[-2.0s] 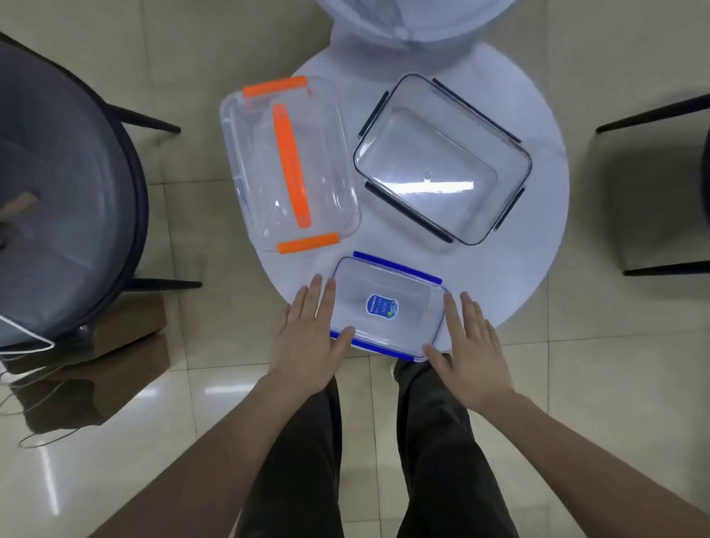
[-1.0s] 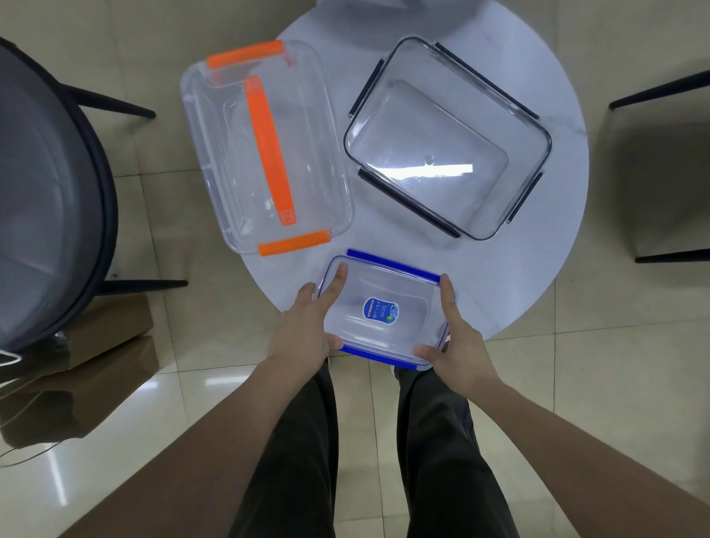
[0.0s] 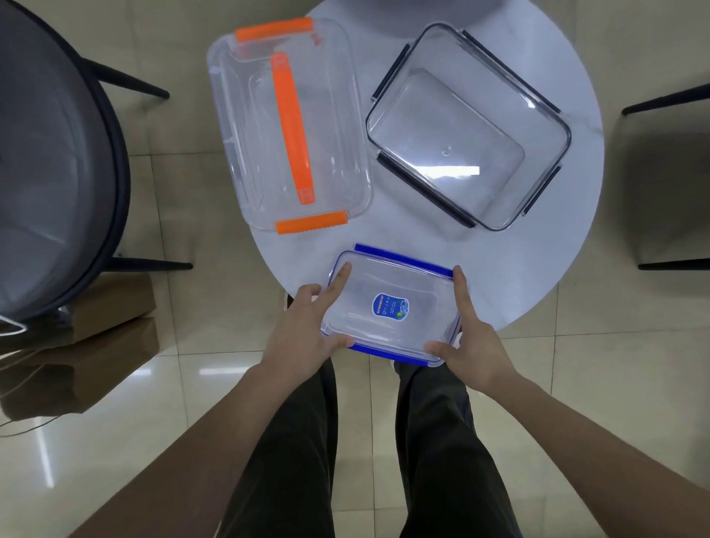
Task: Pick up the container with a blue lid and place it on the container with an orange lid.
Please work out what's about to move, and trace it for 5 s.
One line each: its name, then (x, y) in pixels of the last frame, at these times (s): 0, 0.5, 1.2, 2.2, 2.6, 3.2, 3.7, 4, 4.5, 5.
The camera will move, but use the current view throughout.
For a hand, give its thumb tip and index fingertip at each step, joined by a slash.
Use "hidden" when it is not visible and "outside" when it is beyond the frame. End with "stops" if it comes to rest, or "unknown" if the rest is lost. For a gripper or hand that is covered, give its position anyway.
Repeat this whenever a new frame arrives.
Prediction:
clear container with blue-latched lid: (394, 307) (401, 325) (367, 277) (290, 149) (281, 120) (273, 92) (285, 105) stops
left hand: (354, 334)/(338, 260) (329, 348)/(312, 316) (283, 313)/(269, 260) (268, 217)/(246, 176) (221, 175)/(232, 147) (220, 142)/(219, 114) (239, 139)/(233, 123) (243, 138)/(235, 125) (245, 140)/(240, 129) (245, 141)/(240, 132)
right hand: (420, 342)/(454, 268) (446, 374)/(462, 312) (453, 326)/(456, 289) (347, 240)/(385, 206) (345, 160)/(353, 139) (331, 131)/(336, 119) (334, 140)/(343, 133) (327, 144)/(342, 134) stops

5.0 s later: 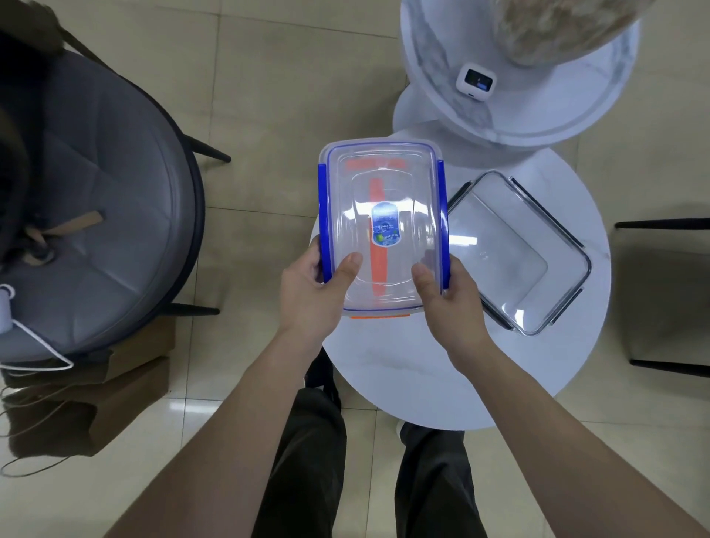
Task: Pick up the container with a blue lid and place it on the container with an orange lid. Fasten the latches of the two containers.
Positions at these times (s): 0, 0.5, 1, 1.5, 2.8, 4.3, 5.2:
clear container with blue-latched lid: (383, 226) (383, 223) (383, 220) (383, 220) (385, 230) (554, 226) (589, 254)
clear container with orange handle and latches: (378, 237) (378, 237) (378, 237) (378, 237) (379, 250) (526, 252) (563, 275)
left hand: (354, 255)/(344, 242) (357, 253)/(347, 240) (297, 281)/(305, 283) (347, 313)/(330, 302) (350, 321)/(333, 310) (459, 345)/(442, 323) (500, 357)/(487, 338)
right hand: (419, 265)/(424, 253) (419, 263)/(422, 253) (457, 273)/(457, 261) (417, 309)/(425, 301) (407, 323)/(412, 319) (539, 351)/(539, 334) (579, 365)/(575, 355)

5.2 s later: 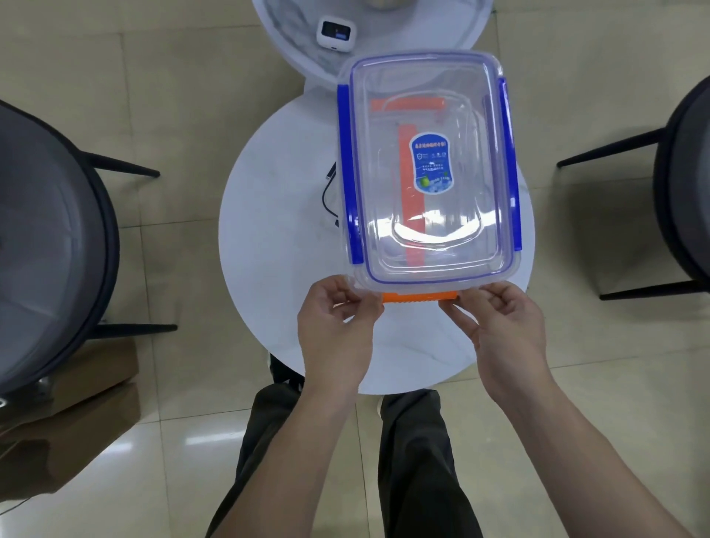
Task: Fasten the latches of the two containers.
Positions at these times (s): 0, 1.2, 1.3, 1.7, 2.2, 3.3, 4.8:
clear container with blue-latched lid: (428, 169) (437, 162) (437, 162) (440, 162) (451, 162) (442, 146) (457, 153)
clear container with orange handle and latches: (413, 196) (422, 185) (422, 185) (420, 184) (429, 190) (419, 181) (432, 187)
left hand: (379, 296)/(362, 280) (429, 297)/(427, 291) (426, 296)/(426, 290) (376, 252)/(380, 250) (349, 178)/(352, 176) (323, 187)/(324, 191) (333, 192)/(334, 193)
right hand: (464, 289)/(464, 281) (471, 276)/(475, 257) (468, 276)/(474, 256) (462, 276)/(480, 263) (465, 281)/(471, 269) (484, 242)/(484, 224) (489, 254)/(493, 232)

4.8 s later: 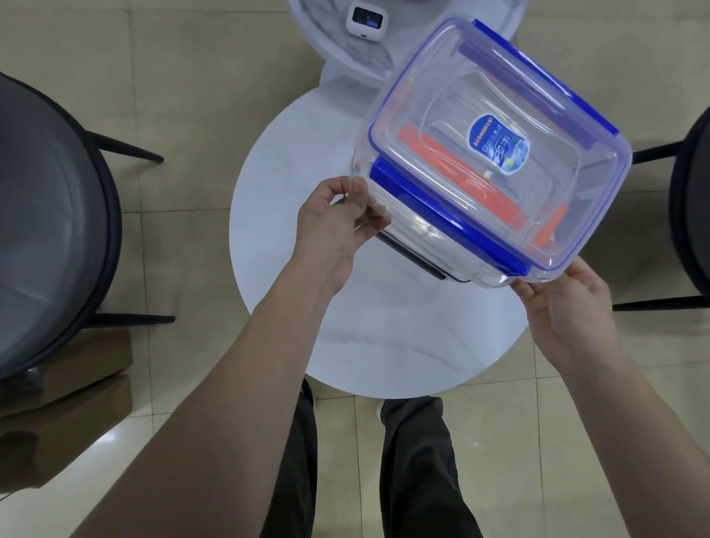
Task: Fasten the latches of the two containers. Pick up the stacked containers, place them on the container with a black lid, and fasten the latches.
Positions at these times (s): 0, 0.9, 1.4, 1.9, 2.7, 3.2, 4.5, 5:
clear container with blue-latched lid: (497, 152) (504, 152) (504, 152) (507, 154) (525, 146) (583, 149) (653, 69) (651, 63)
clear container with orange handle and latches: (464, 186) (464, 189) (464, 189) (464, 193) (477, 188) (528, 182) (578, 122) (577, 118)
clear container with black-latched lid: (442, 193) (442, 193) (442, 193) (434, 201) (451, 197) (493, 186) (544, 126) (542, 125)
left hand: (364, 186)/(366, 186) (346, 220)/(350, 224) (369, 218)/(362, 234) (371, 213)/(358, 230) (388, 215)/(374, 223) (424, 204)/(410, 212) (470, 133)/(452, 137) (472, 127)/(452, 132)
right hand: (525, 260)/(527, 237) (513, 292)/(505, 289) (439, 277)/(431, 283) (446, 272)/(435, 285) (463, 273)/(453, 282) (495, 265)/(489, 273) (515, 210)/(504, 223) (512, 208)/(501, 221)

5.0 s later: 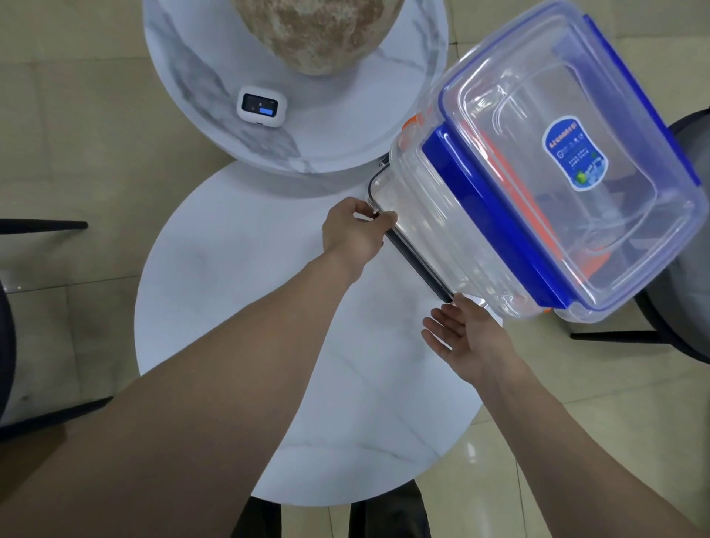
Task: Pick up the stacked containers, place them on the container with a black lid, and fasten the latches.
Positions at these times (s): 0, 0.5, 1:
clear container with blue-latched lid: (569, 161) (558, 159) (555, 157)

